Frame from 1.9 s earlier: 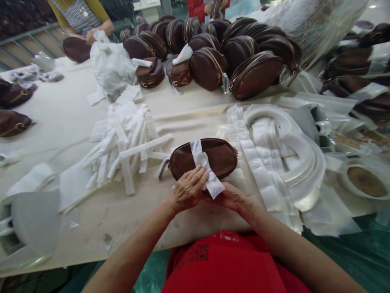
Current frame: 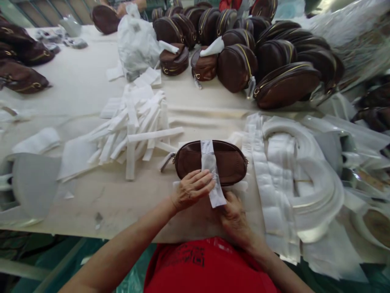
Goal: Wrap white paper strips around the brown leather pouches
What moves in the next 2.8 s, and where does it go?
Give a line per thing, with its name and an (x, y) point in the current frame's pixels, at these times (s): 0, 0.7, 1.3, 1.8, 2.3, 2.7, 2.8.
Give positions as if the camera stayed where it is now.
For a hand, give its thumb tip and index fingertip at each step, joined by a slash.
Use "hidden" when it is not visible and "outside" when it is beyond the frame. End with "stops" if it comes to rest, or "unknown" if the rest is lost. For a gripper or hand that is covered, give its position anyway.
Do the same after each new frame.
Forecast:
left hand: (207, 189)/(214, 185) (207, 190)/(215, 186) (203, 193)/(207, 191) (203, 192)/(214, 185) (215, 191)/(216, 181) (212, 187)/(216, 182) (211, 187)/(216, 182)
right hand: (223, 208)/(212, 201) (226, 208)/(217, 208) (224, 210)/(214, 208) (223, 210)/(213, 208) (222, 213)/(212, 211) (225, 221)/(214, 223) (224, 225)/(212, 227)

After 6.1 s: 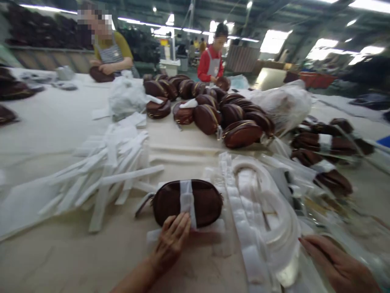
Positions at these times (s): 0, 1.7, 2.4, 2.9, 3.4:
right hand: (299, 248)/(297, 243) (183, 223)/(182, 221) unknown

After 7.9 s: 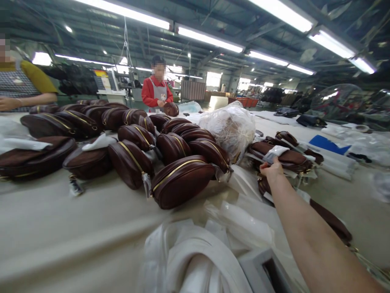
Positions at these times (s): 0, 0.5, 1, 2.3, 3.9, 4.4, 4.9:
brown oval leather pouch: (280, 156) (298, 155) (348, 150) (281, 168) stops
white paper wrapping strip: (275, 153) (297, 160) (356, 179) (278, 164) stops

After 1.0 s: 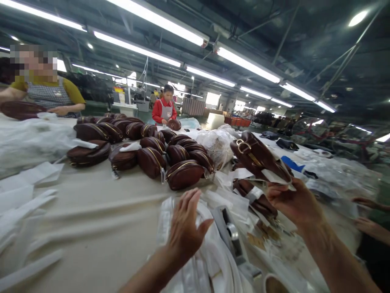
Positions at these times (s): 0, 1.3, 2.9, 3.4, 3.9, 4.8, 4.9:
brown oval leather pouch: (262, 160) (243, 171) stops
white paper wrapping strip: (274, 177) (244, 170) stops
brown oval leather pouch: (185, 174) (185, 174) (185, 174) (183, 176) (142, 221) outside outside
right hand: (282, 179)/(282, 175) (179, 257)/(174, 227) (137, 205)/(138, 201) (188, 169)/(186, 169) (146, 207)/(141, 215) outside outside

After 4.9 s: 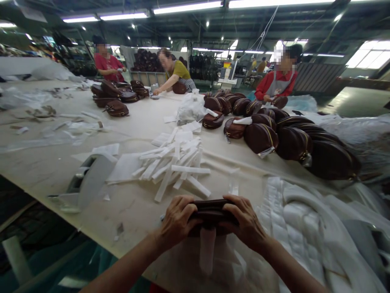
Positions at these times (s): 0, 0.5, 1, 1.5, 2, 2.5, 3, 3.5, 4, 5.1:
brown oval leather pouch: (209, 216) (224, 204) (207, 223) (207, 220) (207, 220) (207, 218) (207, 218) (206, 215) (210, 217) (231, 244)
narrow white foam strip: (199, 186) (199, 186) (199, 186) (199, 186) (192, 185) (204, 197) (210, 208) (210, 204) (222, 210) (241, 234)
left hand: (202, 216)/(197, 211) (218, 188)/(211, 184) (211, 220)/(205, 206) (205, 218)/(201, 203) (202, 219)/(199, 211) (203, 217)/(199, 208) (204, 217)/(206, 205) (213, 210)/(209, 197) (211, 211)/(211, 200) (223, 230)/(220, 203)
right hand: (223, 220)/(223, 211) (240, 196)/(241, 186) (224, 222)/(221, 212) (200, 189)/(199, 185) (201, 195)/(203, 190) (229, 203)/(222, 196) (227, 214)/(216, 206) (222, 218)/(219, 203) (265, 213)/(260, 206) (234, 212)/(233, 213)

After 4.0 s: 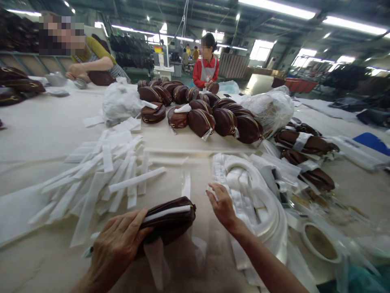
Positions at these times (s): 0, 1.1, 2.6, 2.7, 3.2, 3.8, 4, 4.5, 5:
brown oval leather pouch: (155, 226) (176, 244) (176, 245) (175, 228) (185, 215) stops
narrow white foam strip: (163, 214) (190, 226) (188, 197) (182, 178) hidden hidden hidden hidden hidden
translucent white paper strip: hidden (151, 255) (165, 236) (170, 213) (188, 193) (188, 190) (187, 194) (185, 194) (184, 196)
left hand: (148, 224)/(147, 210) (165, 236)/(156, 209) (161, 210)/(170, 200) (165, 195)/(172, 190) (188, 188)/(183, 192) (187, 190)/(182, 194) (187, 189)/(182, 193) (186, 191)/(182, 193) (183, 191)/(183, 187)
right hand: (208, 193)/(205, 188) (173, 211)/(171, 213) unknown

